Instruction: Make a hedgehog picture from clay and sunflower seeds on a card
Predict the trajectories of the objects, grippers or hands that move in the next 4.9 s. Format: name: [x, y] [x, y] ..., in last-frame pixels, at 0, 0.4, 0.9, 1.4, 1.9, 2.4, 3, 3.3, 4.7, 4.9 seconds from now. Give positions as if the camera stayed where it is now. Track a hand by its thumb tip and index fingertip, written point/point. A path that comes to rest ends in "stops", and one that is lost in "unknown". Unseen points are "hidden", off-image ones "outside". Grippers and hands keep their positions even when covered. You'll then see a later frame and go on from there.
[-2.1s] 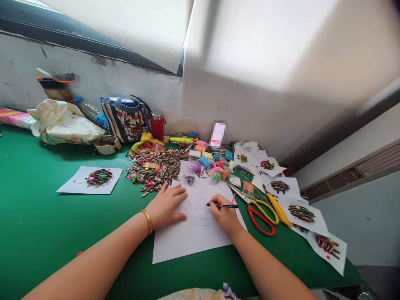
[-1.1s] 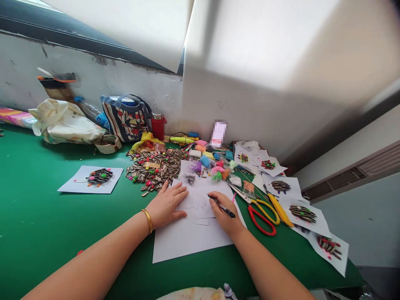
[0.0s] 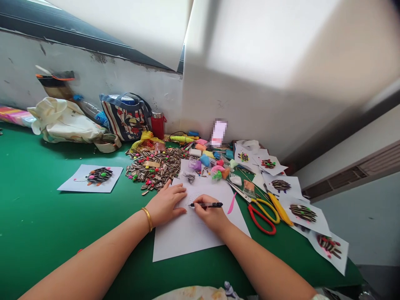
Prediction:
black pen: [206, 205] [206, 205] [207, 204] [207, 205] [212, 202] [221, 204] hidden hidden hidden hidden
small bag of grey clay: [190, 178] [190, 178] [190, 178] [190, 178] [190, 178] [190, 178] [190, 178] [190, 178] [195, 180] [199, 190]
right hand: [197, 204]/[194, 206] [197, 205]/[193, 206] [198, 203]/[195, 205] [197, 204]/[195, 205] [201, 200]/[198, 197] [224, 194]/[213, 189] [210, 199]/[205, 196] [212, 197]/[207, 194] [200, 186]/[197, 179] [203, 193]/[198, 183]

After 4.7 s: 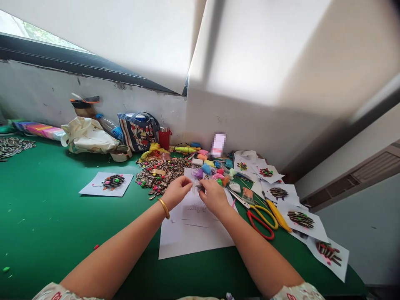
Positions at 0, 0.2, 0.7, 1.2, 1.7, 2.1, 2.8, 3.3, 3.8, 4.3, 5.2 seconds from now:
small bag of grey clay: [197, 185] [200, 194] [199, 195] [202, 195] [202, 192] [200, 196] [192, 181] [186, 180] stops
small bag of white clay: [235, 187] [235, 187] [235, 187] [235, 187] [235, 187] [235, 187] [235, 187] [228, 183] [207, 195] [203, 202] [201, 202]
left hand: [192, 185]/[192, 186] [197, 195]/[195, 193] [194, 191]/[189, 189] [198, 193]/[194, 193] [200, 198]/[198, 195] [196, 197]/[199, 197] [183, 183]/[185, 176] [191, 200]/[195, 188] [198, 203]/[201, 193] [198, 200]/[201, 197] [196, 199]/[196, 199]
right hand: [201, 191]/[199, 184] [205, 197]/[200, 188] [203, 200]/[201, 197] [201, 203]/[201, 190] [204, 197]/[203, 188] [201, 198]/[200, 195] [236, 186]/[236, 178] [228, 186]/[230, 184] [209, 196]/[206, 193] [200, 205]/[201, 203] [201, 204]/[202, 207]

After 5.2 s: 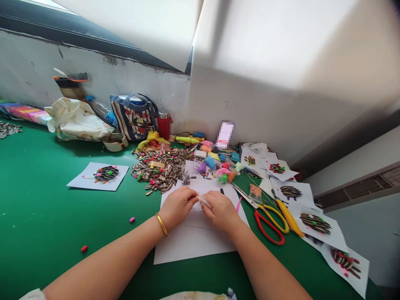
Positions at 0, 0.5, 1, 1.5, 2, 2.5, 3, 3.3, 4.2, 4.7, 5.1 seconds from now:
small bag of white clay: [203, 201] [203, 199] [204, 199] [207, 202] [204, 201] [204, 200] [214, 190] [225, 188] [230, 193] stops
small piece of white clay: hidden hidden hidden hidden hidden hidden [191, 187] [190, 191] [204, 198] stops
left hand: [197, 198]/[198, 198] [199, 199]/[198, 199] [198, 196]/[198, 199] [201, 202]/[204, 201] [199, 199]/[201, 200] [199, 196]/[198, 198] [195, 186]/[195, 182] [193, 185]/[195, 190] [205, 200]/[204, 197] [205, 201]/[200, 201] [206, 201]/[203, 195]
right hand: [204, 203]/[205, 207] [203, 202]/[203, 204] [204, 202]/[204, 208] [205, 208]/[199, 202] [203, 201]/[204, 207] [204, 199]/[203, 206] [215, 193]/[213, 191] [227, 193]/[224, 186] [204, 199]/[205, 202] [206, 200]/[204, 203] [208, 199]/[205, 199]

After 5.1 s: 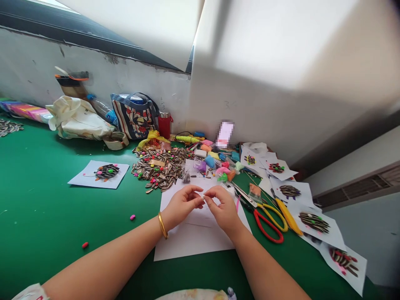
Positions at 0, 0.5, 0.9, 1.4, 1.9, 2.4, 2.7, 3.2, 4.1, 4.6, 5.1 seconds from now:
small piece of white clay: [203, 196] [204, 197] [203, 198] [201, 198] [202, 198] [203, 196] [201, 196] [202, 198] [201, 197] [212, 195] [203, 200]
left hand: [206, 199]/[203, 193] [204, 196]/[201, 195] [206, 197]/[203, 196] [203, 195]/[200, 196] [204, 196]/[200, 198] [204, 195]/[203, 200] [202, 192]/[202, 198] [204, 195]/[203, 200] [202, 192]/[205, 199] [190, 216]/[202, 191] [197, 216]/[202, 195]

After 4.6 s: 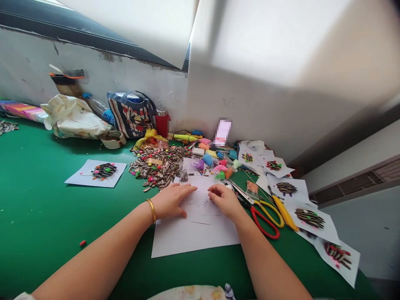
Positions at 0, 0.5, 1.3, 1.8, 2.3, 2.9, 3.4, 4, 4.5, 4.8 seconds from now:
small piece of white clay: [209, 193] [200, 198] [196, 197] stops
left hand: [187, 214]/[199, 189] [194, 213]/[199, 193] [188, 210]/[195, 201] [189, 210]/[194, 200] [189, 210]/[195, 202] stops
right hand: [210, 193]/[208, 191] [202, 199]/[200, 198] [202, 195]/[196, 194] [197, 199]/[195, 196] [197, 200]/[194, 196] [206, 204]/[196, 197] stops

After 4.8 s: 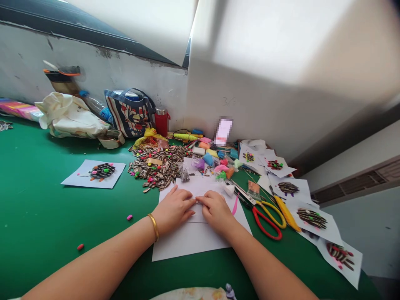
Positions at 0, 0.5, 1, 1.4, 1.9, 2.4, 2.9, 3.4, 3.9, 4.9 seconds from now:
right hand: [206, 205]/[195, 199] [205, 207]/[194, 199] [206, 208]/[195, 201] [205, 209]/[195, 204] [204, 211]/[193, 205] [207, 210]/[196, 205] [207, 211]/[195, 206] [210, 213]/[197, 209] [207, 214]/[192, 206] [208, 208]/[195, 201]

